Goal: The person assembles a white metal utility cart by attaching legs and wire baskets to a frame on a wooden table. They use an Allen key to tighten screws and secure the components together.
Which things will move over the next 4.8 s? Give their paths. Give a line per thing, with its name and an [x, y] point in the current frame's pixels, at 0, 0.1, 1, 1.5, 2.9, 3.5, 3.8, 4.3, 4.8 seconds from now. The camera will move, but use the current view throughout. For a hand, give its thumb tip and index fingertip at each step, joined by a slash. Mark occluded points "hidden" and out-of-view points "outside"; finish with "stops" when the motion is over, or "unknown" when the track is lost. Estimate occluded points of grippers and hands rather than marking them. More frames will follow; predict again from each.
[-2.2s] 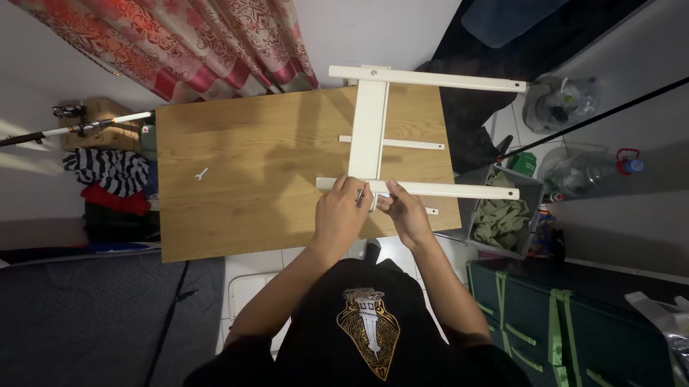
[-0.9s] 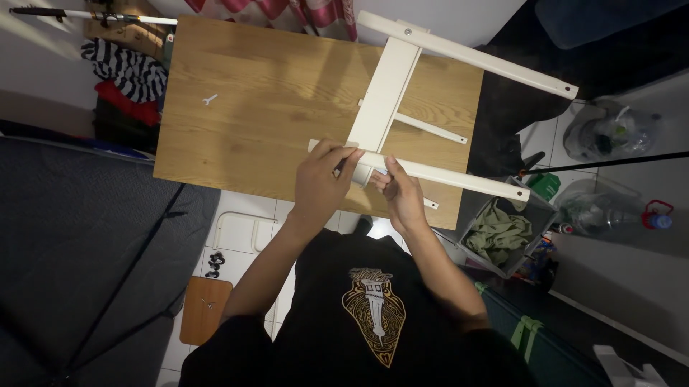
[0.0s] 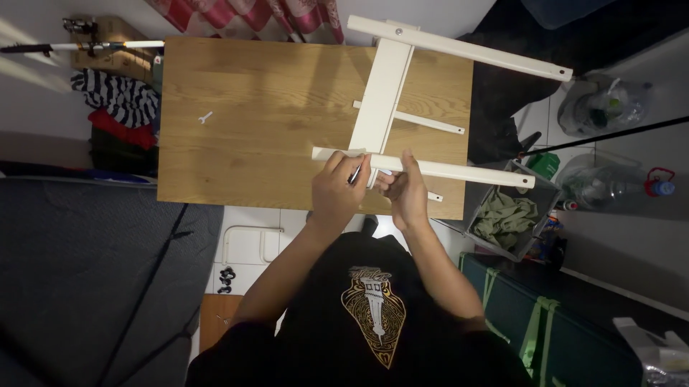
white metal cart frame with wire baskets: [383, 99] [384, 98] [393, 99] [394, 96] [394, 96] [396, 95] [394, 96] [396, 96] [401, 94]
metal Allen key: [354, 173] [354, 172] [363, 165] [360, 165] [356, 160] [376, 135] [374, 144] [370, 160] hidden
left hand: [369, 159]/[361, 163] [369, 159]/[363, 162] [379, 155]/[372, 156] [378, 154]/[370, 155] [382, 155]/[377, 144] [382, 151]/[380, 122] [379, 157]/[391, 154] [393, 185]/[388, 168] [368, 166]/[383, 145]
right hand: [410, 151]/[383, 158] [406, 152]/[379, 159] [395, 177]/[377, 158] [389, 181]/[378, 161] [409, 152]/[386, 156] [409, 154]/[386, 156] [408, 155]/[384, 158] [411, 154]/[390, 156] [415, 151]/[392, 152]

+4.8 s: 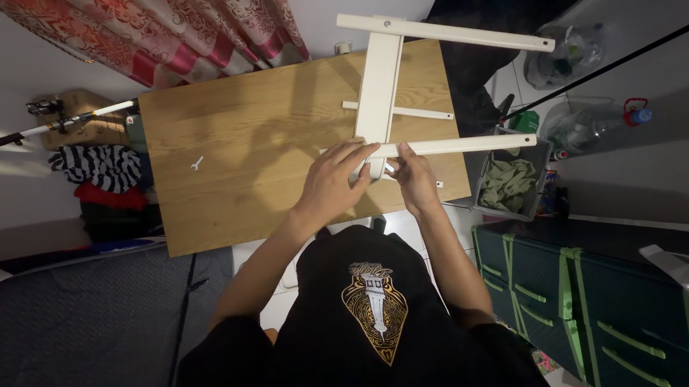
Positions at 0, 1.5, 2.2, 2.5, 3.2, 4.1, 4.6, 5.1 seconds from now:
white metal cart frame with wire baskets: [380, 94] [379, 94] [354, 100] [355, 102] [347, 106] [334, 114] [342, 111] [357, 98]
metal Allen key: hidden hidden hidden [361, 170] [342, 160] [331, 164] [346, 162] [361, 160]
small flat silver wrench: [389, 169] [377, 175] [383, 175] [386, 177] [385, 179] [369, 177] [376, 178] [386, 171]
left hand: [367, 167]/[376, 145] [364, 182]/[382, 145] [358, 179]/[380, 148] [346, 174]/[365, 163] [354, 163]/[336, 158] [347, 162]/[323, 160] [354, 177]/[371, 155] [359, 172]/[387, 154]
right hand: [406, 144]/[385, 150] [365, 184]/[363, 168] [391, 168]/[382, 160] [391, 165]/[380, 164] [387, 163]/[375, 170] [367, 163]/[357, 178] [374, 163]/[371, 179] [388, 159]/[375, 160]

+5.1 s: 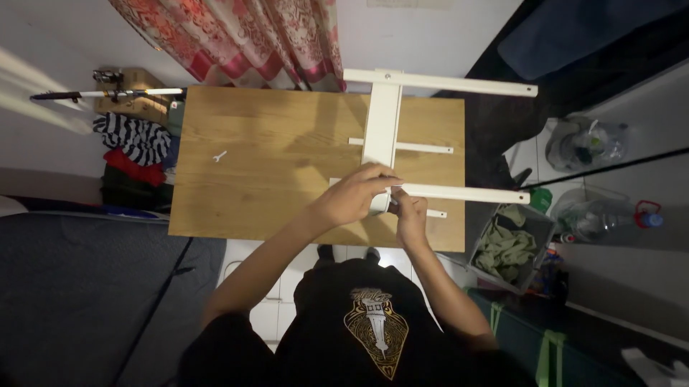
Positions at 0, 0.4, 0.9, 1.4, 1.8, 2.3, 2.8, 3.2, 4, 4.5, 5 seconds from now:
white metal cart frame with wire baskets: [383, 129] [371, 126] [367, 129] [370, 130] [369, 131] [368, 129] [362, 122] [357, 118] [357, 124] [356, 124] [350, 128]
metal Allen key: [374, 183] [386, 184] [384, 190] [376, 180] [370, 179] [364, 178] [360, 171] hidden hidden [362, 167] [351, 176]
small flat silver wrench: [394, 201] [390, 200] [386, 206] [391, 206] [390, 204] [388, 204] [390, 191] [392, 190] [392, 191] [392, 190] [384, 191]
left hand: [370, 194]/[399, 184] [376, 192]/[389, 185] [382, 193]/[389, 188] [373, 186]/[373, 179] [358, 182]/[365, 175] [373, 202]/[388, 179] [373, 193]/[386, 169] [385, 190]/[388, 167] [362, 156]/[369, 159] [376, 171]/[373, 166] [361, 177]/[364, 170]
right hand: [399, 190]/[386, 188] [403, 188]/[390, 186] [394, 194]/[384, 198] [385, 209]/[377, 199] [387, 208]/[381, 201] [412, 175]/[388, 187] [390, 191]/[376, 186] [380, 198]/[374, 188] [382, 200]/[375, 185] [381, 198]/[375, 187] [373, 200]/[366, 188]

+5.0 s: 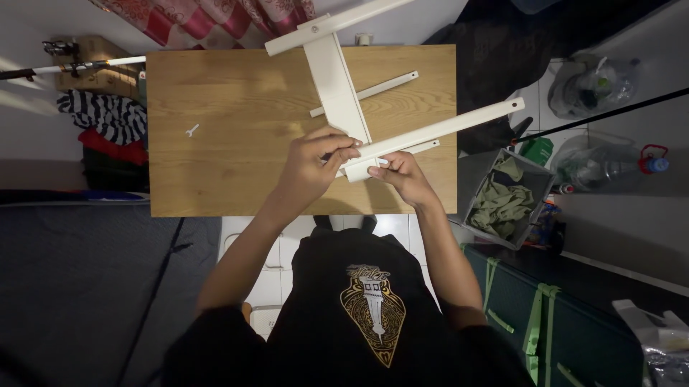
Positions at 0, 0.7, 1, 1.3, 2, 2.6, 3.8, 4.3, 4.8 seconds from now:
white metal cart frame with wire baskets: [341, 94] [332, 95] [332, 94] [332, 93] [334, 95] [338, 94] [352, 94] [357, 96] [351, 97]
metal Allen key: [344, 151] [354, 143] [355, 140] [355, 138] [363, 149] [369, 150] hidden hidden [392, 154]
small flat silver wrench: [382, 161] [375, 164] [375, 164] [376, 164] [376, 162] [378, 163] [394, 163] [400, 165] [393, 166]
left hand: [355, 151]/[358, 144] [360, 153]/[354, 150] [362, 152]/[349, 154] [361, 147]/[347, 151] [361, 157]/[354, 159] [363, 159]/[353, 156] [374, 170]/[397, 149] [380, 175]/[400, 162] [375, 169]/[384, 157]
right hand: [371, 172]/[363, 159] [364, 174]/[356, 163] [363, 174]/[355, 165] [363, 175]/[356, 164] [365, 173]/[357, 164] [368, 172]/[359, 162] [408, 140]/[388, 152] [413, 143]/[396, 160] [396, 174]/[383, 162]

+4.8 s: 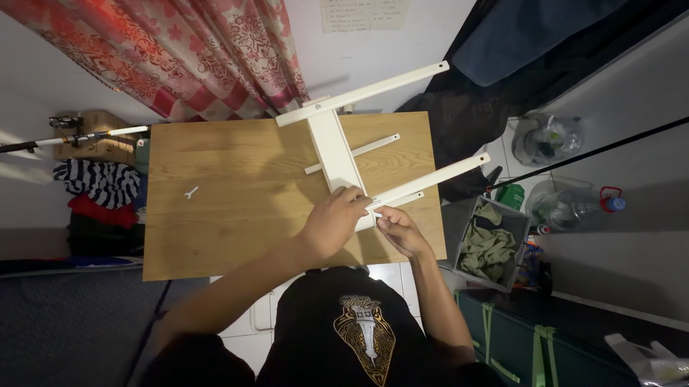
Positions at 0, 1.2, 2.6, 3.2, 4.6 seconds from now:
white metal cart frame with wire baskets: [338, 156] [341, 161] [325, 177] [325, 177] [329, 182]
metal Allen key: [377, 202] hidden [187, 287] [178, 228] [188, 230]
small flat silver wrench: [377, 215] hidden [189, 295] [175, 223] [206, 232]
left hand: [363, 215]/[370, 204] [356, 217]/[367, 202] [208, 282]/[210, 278] [199, 227]/[197, 229] [313, 252]/[317, 232]
right hand: [380, 222]/[368, 212] [383, 212]/[369, 216] [240, 264]/[238, 262] [221, 222]/[222, 221] [353, 237]/[326, 235]

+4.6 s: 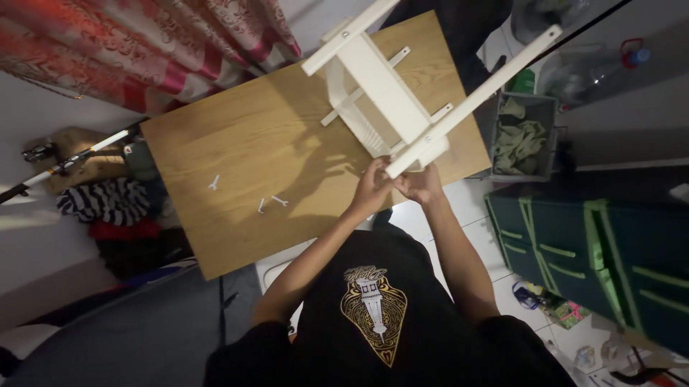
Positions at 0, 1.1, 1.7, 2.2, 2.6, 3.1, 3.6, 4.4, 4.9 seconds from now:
white metal cart frame with wire baskets: [388, 95] [381, 109] [384, 119] [382, 119] [382, 122] [370, 118] [366, 124] [372, 143] [366, 145]
left hand: [398, 178]/[392, 156] [326, 186]/[319, 167] [317, 163]/[324, 160] [320, 173]/[311, 161] [321, 177]/[314, 165] [327, 187]/[314, 180] [359, 167]/[337, 139] [369, 182]/[350, 162] [377, 199]/[376, 193]
right hand: [424, 149]/[392, 159] [403, 154]/[407, 148] [395, 164]/[415, 158] [405, 165]/[414, 164] [447, 167]/[469, 164] [425, 167]/[436, 150] [382, 168]/[388, 124] [389, 177]/[393, 140] [403, 192]/[387, 189]

